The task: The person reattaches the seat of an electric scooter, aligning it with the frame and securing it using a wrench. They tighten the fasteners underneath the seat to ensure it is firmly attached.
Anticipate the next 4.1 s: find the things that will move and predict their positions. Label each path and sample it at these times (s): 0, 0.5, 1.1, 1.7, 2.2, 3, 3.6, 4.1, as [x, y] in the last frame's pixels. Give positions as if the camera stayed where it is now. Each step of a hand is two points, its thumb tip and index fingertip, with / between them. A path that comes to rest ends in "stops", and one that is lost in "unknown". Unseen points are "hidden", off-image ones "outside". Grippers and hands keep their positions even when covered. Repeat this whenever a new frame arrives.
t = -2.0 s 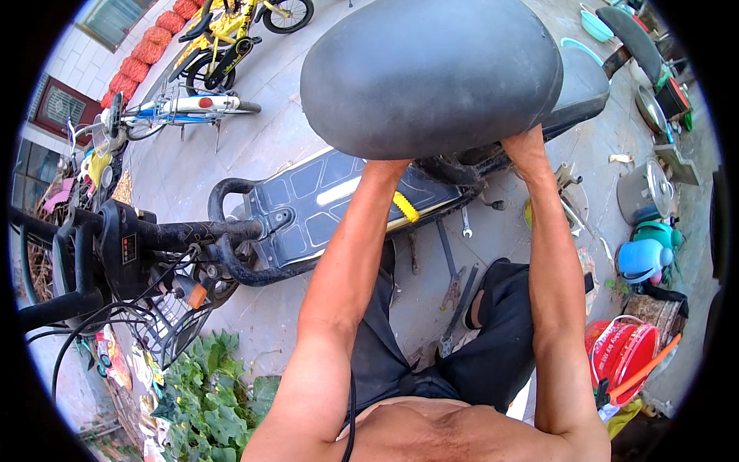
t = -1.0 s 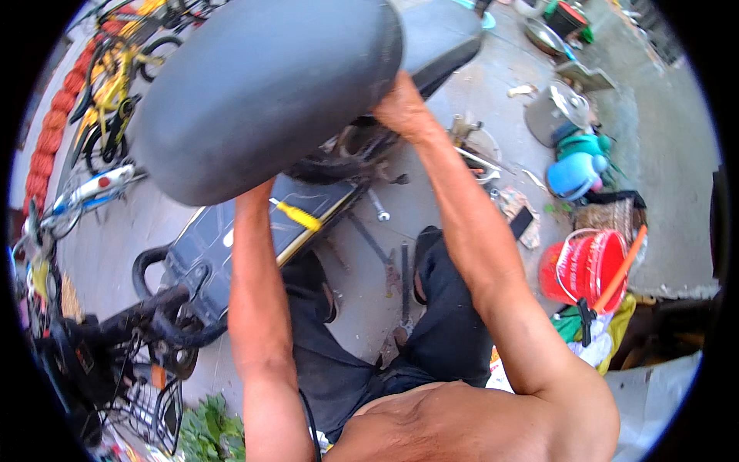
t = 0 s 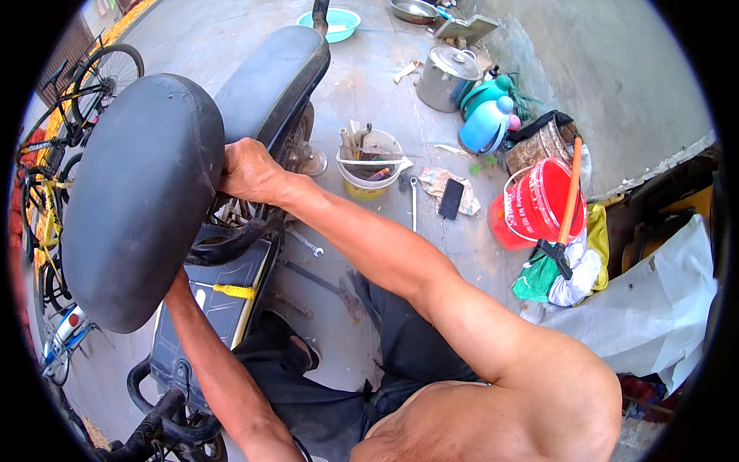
black padded scooter saddle: [143, 200] [146, 201] [145, 198] [159, 194] [155, 194] stops
left hand: [168, 243]/[146, 232] [167, 240]/[143, 230] [169, 239]/[145, 229] [184, 232]/[160, 222] [179, 230]/[152, 216] [177, 233]/[154, 220] [171, 232]/[144, 220] [170, 235]/[142, 223]
right hand: [205, 179]/[216, 175] [214, 179]/[209, 166] [214, 185]/[208, 171] [221, 187]/[216, 178] [217, 198]/[225, 194] [210, 211]/[219, 228] [216, 210]/[218, 207] [219, 208]/[221, 204]

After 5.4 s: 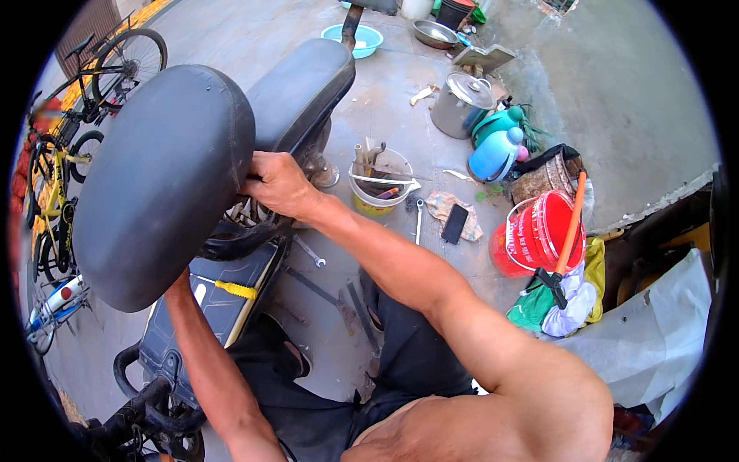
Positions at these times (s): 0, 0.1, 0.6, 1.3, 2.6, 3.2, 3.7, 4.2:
right hand: [236, 185]/[233, 178] [239, 186]/[232, 176] [242, 197]/[232, 188] [242, 191]/[234, 184] [246, 157]/[247, 159] [241, 160]/[242, 165] [246, 157]/[244, 161] [242, 160]/[234, 148]

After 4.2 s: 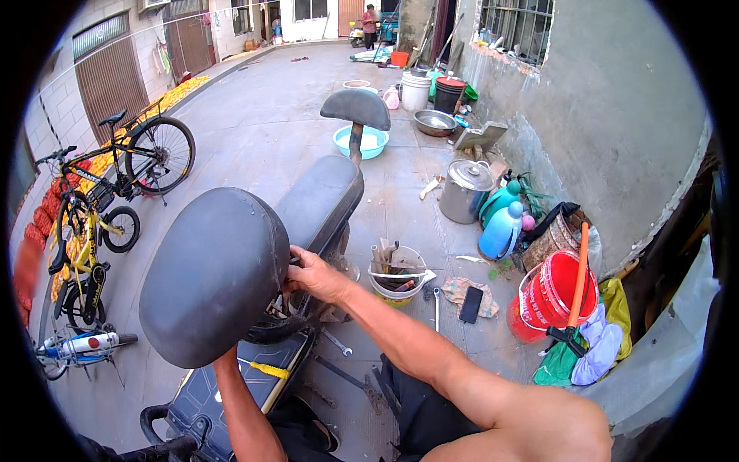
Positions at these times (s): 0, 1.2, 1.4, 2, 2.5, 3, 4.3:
right hand: [281, 265]/[273, 254] [285, 272]/[286, 262] [281, 271]/[280, 262] [286, 281]/[284, 272] [282, 277]/[285, 269] [275, 293]/[277, 289] [280, 308]/[279, 305]

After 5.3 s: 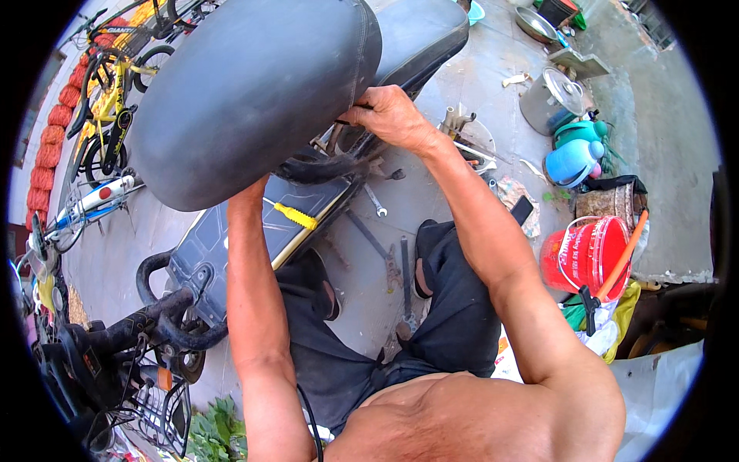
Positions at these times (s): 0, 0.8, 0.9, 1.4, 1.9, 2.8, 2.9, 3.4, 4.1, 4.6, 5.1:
left hand: [271, 135]/[246, 111] [277, 139]/[253, 117] [277, 138]/[254, 117] [275, 137]/[258, 119] [276, 135]/[261, 116] [280, 137]/[263, 117] [280, 135]/[266, 116] [285, 134]/[272, 114] stops
right hand: [342, 115]/[336, 109] [355, 100]/[347, 97] [354, 99]/[347, 98] [337, 125]/[331, 123] [345, 116]/[341, 112] [351, 97]/[350, 93] [351, 97]/[350, 93] [351, 99]/[350, 93] [352, 104]/[347, 98] [358, 79]/[355, 66] [364, 82]/[361, 68]

